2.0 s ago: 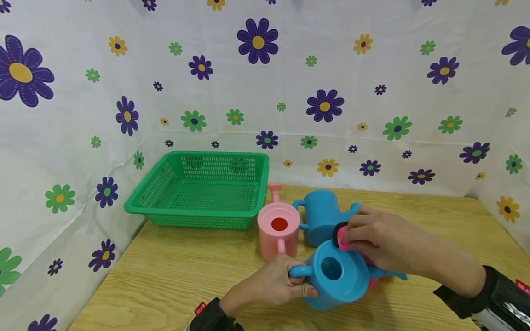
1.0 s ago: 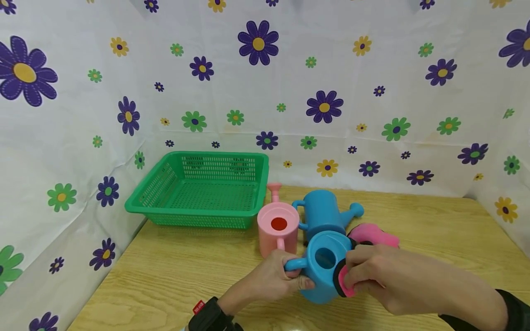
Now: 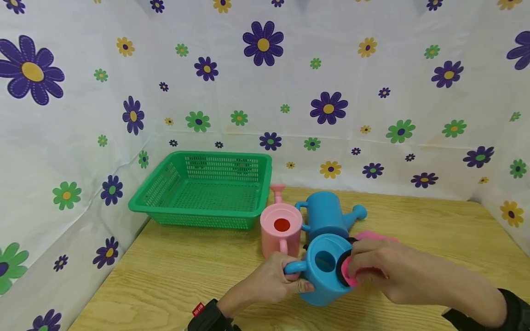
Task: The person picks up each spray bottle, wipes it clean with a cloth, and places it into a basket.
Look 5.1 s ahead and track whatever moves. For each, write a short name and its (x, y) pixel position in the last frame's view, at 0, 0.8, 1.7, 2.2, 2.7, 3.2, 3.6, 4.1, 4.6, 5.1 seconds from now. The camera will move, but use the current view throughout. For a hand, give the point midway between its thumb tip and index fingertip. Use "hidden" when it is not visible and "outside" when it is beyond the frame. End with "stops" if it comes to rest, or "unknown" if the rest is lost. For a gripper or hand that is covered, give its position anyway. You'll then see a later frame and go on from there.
blue watering can: (327, 269) (336, 277) (334, 276) (333, 277) (337, 282) (344, 293) (347, 292) (344, 293) (347, 296) (348, 297)
pink cloth with black trim: (360, 255) (359, 247) (366, 259) (369, 249) (427, 245) (431, 269) (412, 285) (408, 289) (400, 291) (399, 291)
left hand: (293, 278) (294, 285) (295, 285) (294, 277) (298, 288) (302, 301) (305, 302) (296, 310) (299, 314) (299, 307)
right hand: (339, 276) (337, 248) (348, 270) (348, 250) (411, 189) (377, 222) (345, 248) (332, 255) (316, 253) (313, 262)

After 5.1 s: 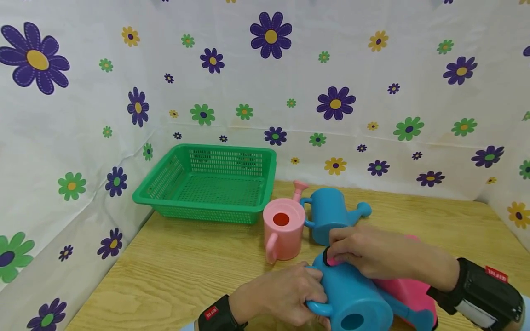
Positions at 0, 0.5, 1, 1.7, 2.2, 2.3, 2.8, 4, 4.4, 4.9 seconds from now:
blue watering can: (352, 294) (348, 288) (343, 285) (348, 289) (351, 295) (351, 295) (351, 295) (346, 285) (341, 277) (340, 273)
pink cloth with black trim: (405, 291) (387, 266) (364, 253) (370, 262) (397, 287) (398, 288) (398, 288) (364, 252) (362, 248) (362, 245)
left hand: (303, 303) (300, 297) (297, 294) (302, 306) (305, 309) (306, 308) (305, 306) (302, 300) (302, 290) (301, 287)
right hand: (317, 259) (325, 276) (329, 289) (325, 276) (323, 261) (323, 259) (324, 258) (326, 277) (328, 280) (328, 274)

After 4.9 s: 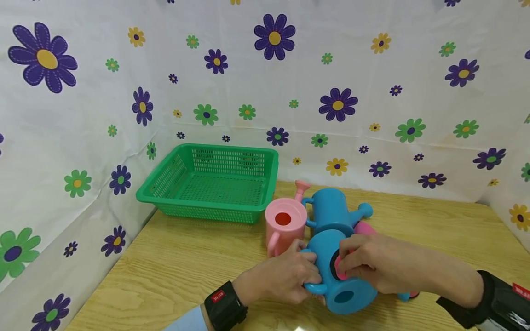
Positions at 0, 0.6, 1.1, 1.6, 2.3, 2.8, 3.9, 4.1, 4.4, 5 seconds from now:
blue watering can: (341, 272) (346, 278) (349, 283) (346, 277) (344, 276) (342, 274) (343, 277) (343, 277) (342, 278) (339, 273)
pink cloth with black trim: (364, 245) (400, 277) (396, 275) (398, 271) (361, 250) (364, 246) (391, 272) (391, 269) (390, 271) (380, 265)
left hand: (303, 286) (304, 292) (306, 297) (301, 288) (300, 286) (298, 283) (298, 289) (299, 291) (297, 291) (293, 284)
right hand: (330, 273) (329, 252) (329, 246) (332, 244) (335, 276) (338, 285) (334, 246) (336, 239) (335, 243) (339, 266)

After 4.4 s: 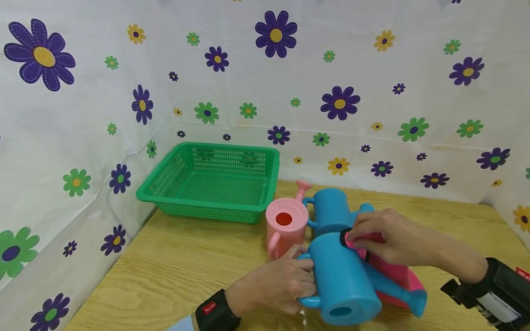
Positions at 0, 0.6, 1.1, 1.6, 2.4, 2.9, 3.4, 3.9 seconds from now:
blue watering can: (344, 279) (341, 274) (341, 274) (340, 274) (343, 278) (341, 275) (339, 273) (335, 271)
pink cloth with black trim: (393, 272) (382, 266) (379, 264) (387, 272) (397, 273) (397, 275) (410, 285) (423, 295)
left hand: (298, 291) (294, 285) (293, 284) (293, 285) (297, 290) (293, 287) (292, 284) (290, 283)
right hand: (337, 243) (341, 267) (353, 283) (349, 268) (345, 239) (346, 250) unknown

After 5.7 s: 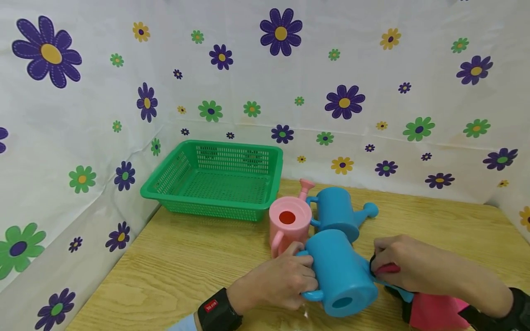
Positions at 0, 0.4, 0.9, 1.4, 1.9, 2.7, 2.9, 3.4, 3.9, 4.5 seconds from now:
blue watering can: (340, 273) (342, 275) (338, 272) (296, 199) (212, 161) (203, 176) (206, 177) (207, 176) (201, 176) (197, 176)
pink cloth with black trim: (431, 304) (434, 306) (436, 290) (438, 289) (436, 290) (432, 291) (432, 291) (431, 291) (418, 294) (403, 291)
left hand: (296, 284) (296, 286) (288, 280) (260, 219) (203, 178) (196, 178) (196, 178) (194, 184) (188, 182) (255, 230)
right hand: (358, 273) (358, 269) (389, 252) (407, 251) (404, 256) (400, 259) (400, 258) (399, 257) (379, 268) (373, 266)

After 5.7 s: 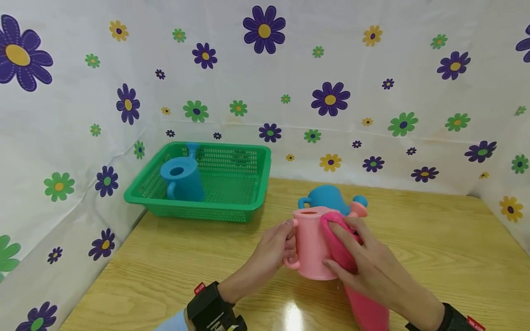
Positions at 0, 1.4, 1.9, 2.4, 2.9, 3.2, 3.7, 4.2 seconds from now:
pink cloth with black trim: (356, 271) (367, 261) (363, 285) (367, 283) (367, 269) (364, 265) stops
pink watering can: (315, 244) (314, 248) (314, 250) (315, 249) (317, 244) (316, 238) (310, 227) (308, 225)
left hand: (281, 226) (280, 229) (286, 233) (287, 236) (285, 234) (281, 229) (273, 216) (269, 213)
right hand: (314, 238) (310, 236) (308, 239) (307, 239) (300, 249) (297, 256) (295, 264) (296, 265)

